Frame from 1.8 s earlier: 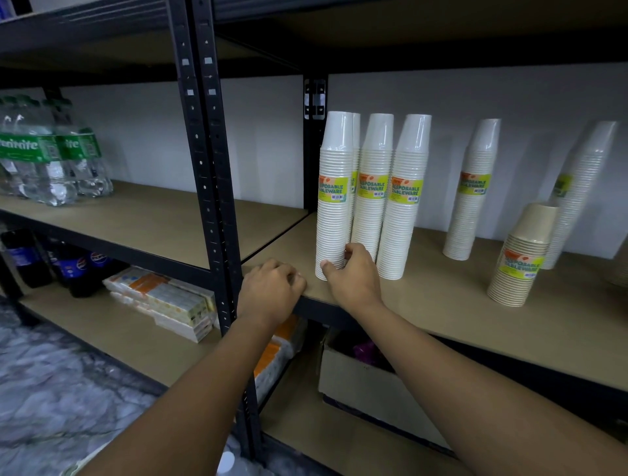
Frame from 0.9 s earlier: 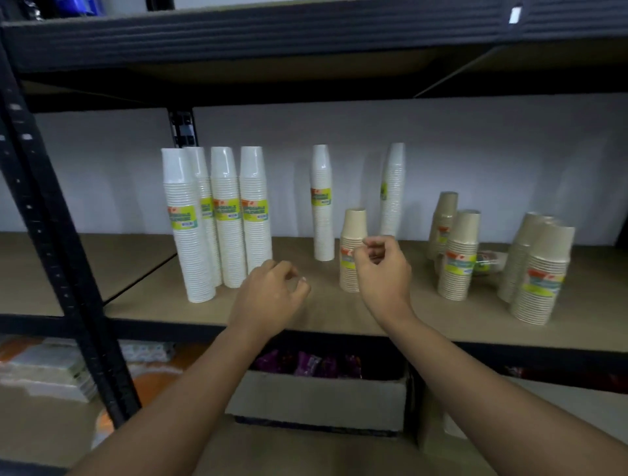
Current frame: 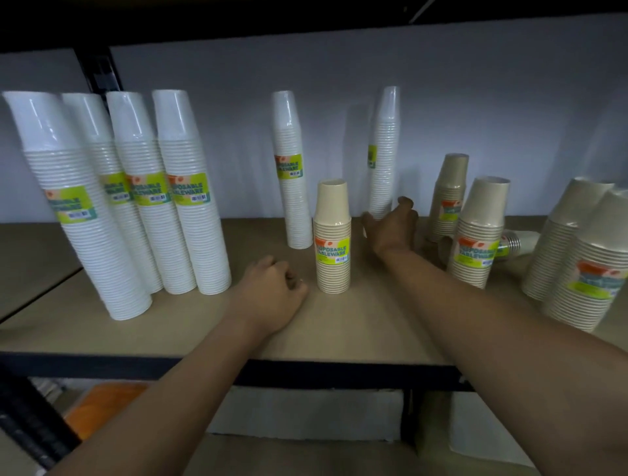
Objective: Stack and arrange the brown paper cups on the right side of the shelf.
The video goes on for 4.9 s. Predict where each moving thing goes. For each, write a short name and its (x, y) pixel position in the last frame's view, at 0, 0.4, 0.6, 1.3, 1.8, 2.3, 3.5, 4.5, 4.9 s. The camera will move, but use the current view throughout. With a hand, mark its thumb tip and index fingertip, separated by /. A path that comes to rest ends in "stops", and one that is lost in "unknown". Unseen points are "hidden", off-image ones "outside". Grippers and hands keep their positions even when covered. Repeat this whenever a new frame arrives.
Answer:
tall stack of white paper cups: (383, 162) (385, 166) (386, 171) (392, 172) (390, 156) (207, 199) (131, 216) stops
left hand: (302, 280)/(293, 285) (300, 282)/(290, 287) (297, 291)/(288, 297) (291, 298)/(285, 299) (239, 291)/(237, 291) (107, 325)/(102, 335) (95, 317)/(99, 321) (98, 314)/(101, 319) (96, 327)/(92, 335)
right hand: (365, 213)/(399, 200) (372, 223)/(394, 214) (370, 230)/(396, 219) (365, 228)/(396, 222) (354, 238)/(386, 221) (192, 288)/(233, 245) (133, 299)/(170, 261) (140, 291)/(170, 261) (153, 295)/(181, 271)

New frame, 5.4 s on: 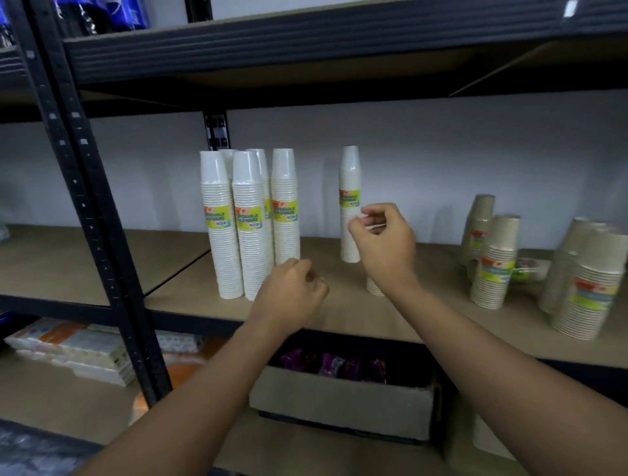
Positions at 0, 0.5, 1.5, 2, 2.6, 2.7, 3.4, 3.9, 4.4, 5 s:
tall stack of white paper cups: (350, 204) (350, 204) (348, 201) (324, 211) (291, 231) (289, 230) (288, 227) (281, 225) stops
left hand: (320, 278)/(310, 286) (346, 278)/(335, 282) (339, 285)/(329, 292) (289, 300)/(281, 301) (229, 304)/(224, 310) (225, 304)/(220, 312) (220, 301)/(212, 306) stops
right hand: (355, 219)/(363, 213) (376, 176)/(395, 171) (336, 173)/(351, 172) (313, 175)/(331, 162) (287, 215)/(307, 192) (286, 236)/(303, 214) (282, 282)/(301, 254) (276, 285)/(296, 260) (276, 283)/(296, 264) (275, 283)/(296, 266)

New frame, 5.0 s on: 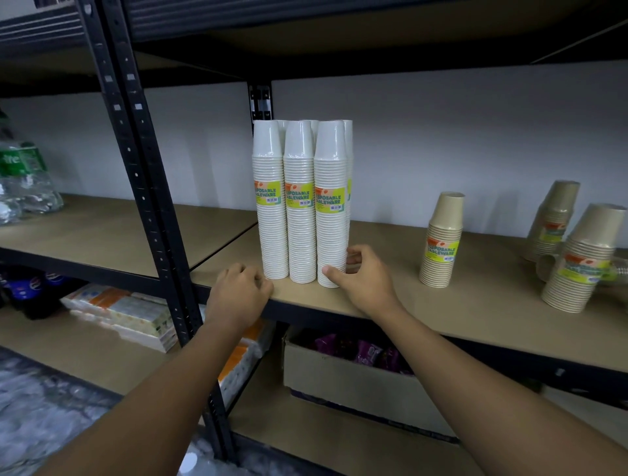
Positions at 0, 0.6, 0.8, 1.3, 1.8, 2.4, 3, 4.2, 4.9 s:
short stack of brown paper cups: (584, 259) (584, 259) (584, 259) (584, 259) (584, 259) (584, 259) (577, 256) (468, 242) (467, 241)
left hand: (265, 279)/(260, 283) (402, 282)/(389, 283) (420, 286)/(408, 284) (418, 289)/(407, 287) (417, 289)/(406, 288) (488, 304)/(476, 303) (521, 313)/(509, 311) (412, 287)/(401, 287) (412, 287)/(401, 288)
right hand: (324, 266)/(345, 249) (448, 273)/(459, 264) (450, 270)/(471, 254) (427, 270)/(447, 248) (425, 271)/(443, 248) (562, 283)/(584, 274) (562, 284)/(596, 264) (456, 268)/(480, 248) (453, 267)/(478, 247)

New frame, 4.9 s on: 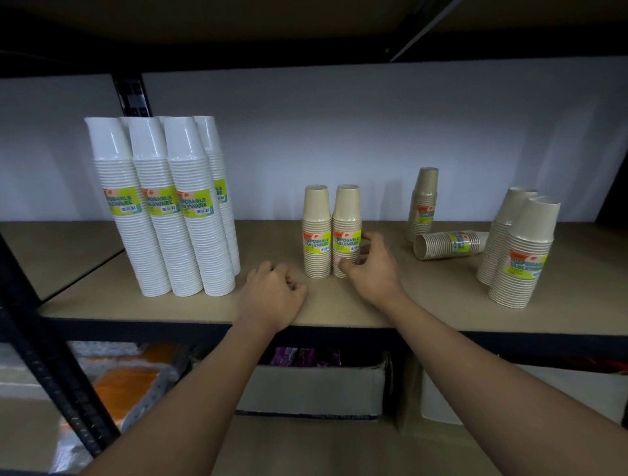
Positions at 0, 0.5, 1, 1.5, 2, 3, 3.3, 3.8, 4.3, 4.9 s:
short stack of brown paper cups: (525, 254) (525, 254) (525, 254) (505, 252) (408, 237) (378, 233) stops
left hand: (298, 283)/(290, 286) (323, 294)/(316, 293) (395, 293)/(386, 293) (396, 297)/(389, 299) (318, 289)/(309, 294) (301, 284)/(295, 287) (302, 283)/(295, 287) (302, 283)/(296, 288) (371, 287)/(365, 288) (446, 291)/(440, 292)
right hand: (336, 258)/(358, 236) (389, 267)/(402, 254) (515, 269)/(554, 254) (484, 272)/(520, 254) (394, 257)/(423, 238) (370, 265)/(391, 241) (369, 263)/(389, 240) (369, 263)/(394, 240) (461, 262)/(470, 258) (486, 263)/(517, 243)

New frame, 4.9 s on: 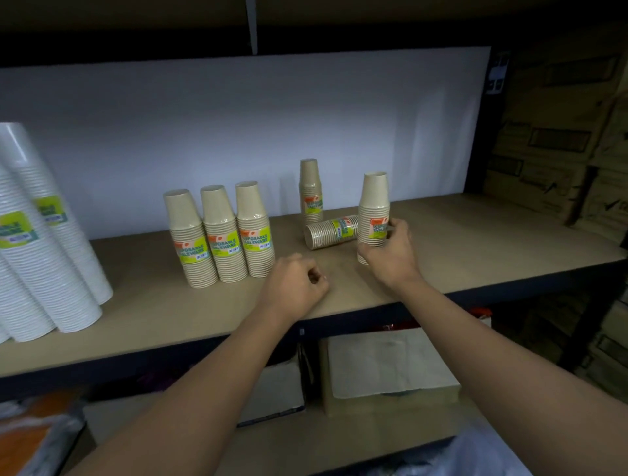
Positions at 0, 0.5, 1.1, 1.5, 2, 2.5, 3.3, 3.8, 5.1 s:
short stack of brown paper cups: (374, 218) (338, 225) (205, 255) (180, 258) stops
short stack of brown paper cups: (337, 232) (337, 232) (337, 232) (337, 232) (337, 232) (337, 232) (337, 232) (337, 232) (315, 221)
left hand: (324, 278)/(321, 280) (286, 283)/(282, 286) (154, 314)/(147, 318) (157, 311)/(152, 315) (157, 311)/(154, 313) (156, 310)/(153, 313) (199, 308)/(197, 312) (308, 275)/(301, 279) (284, 291)/(282, 293)
right hand: (359, 245)/(385, 222) (326, 256)/(350, 228) (192, 293)/(222, 256) (171, 292)/(200, 262) (173, 301)/(206, 265) (177, 296)/(208, 269) (248, 272)/(260, 269) (339, 231)/(345, 241) (300, 240)/(330, 207)

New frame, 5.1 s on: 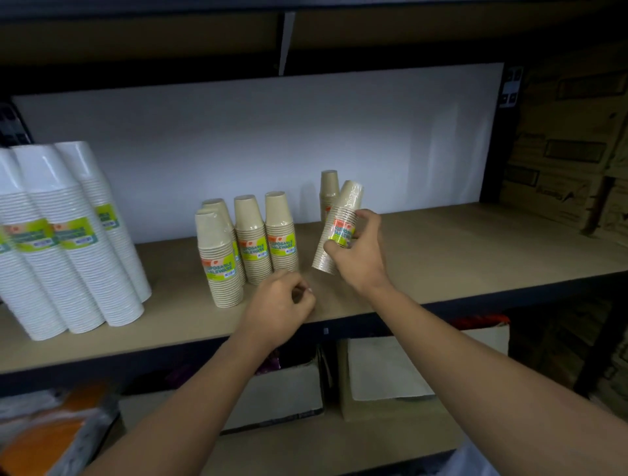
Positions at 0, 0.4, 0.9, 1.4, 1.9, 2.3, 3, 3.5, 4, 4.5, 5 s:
short stack of brown paper cups: (339, 228) (279, 249) (257, 258) (254, 258) stops
short stack of brown paper cups: (329, 194) (329, 194) (329, 194) (329, 194) (329, 194) (329, 194) (329, 194) (329, 194) (329, 194) (331, 204) (355, 212)
left hand: (310, 292)/(307, 294) (230, 308)/(225, 313) (202, 308)/(195, 316) (205, 299)/(204, 303) (203, 300)/(204, 301) (204, 301)/(205, 302) (223, 314)/(217, 321) (346, 275)/(339, 276) (345, 263)/(338, 264) (345, 261)/(338, 261) (348, 273)/(342, 274)
right hand: (324, 246)/(352, 215) (268, 278)/(293, 230) (245, 286)/(274, 235) (244, 295)/(266, 260) (248, 294)/(266, 264) (247, 292)/(265, 264) (283, 273)/(301, 257) (358, 238)/(374, 229) (339, 221)/(355, 212) (327, 226)/(341, 212) (348, 233)/(362, 220)

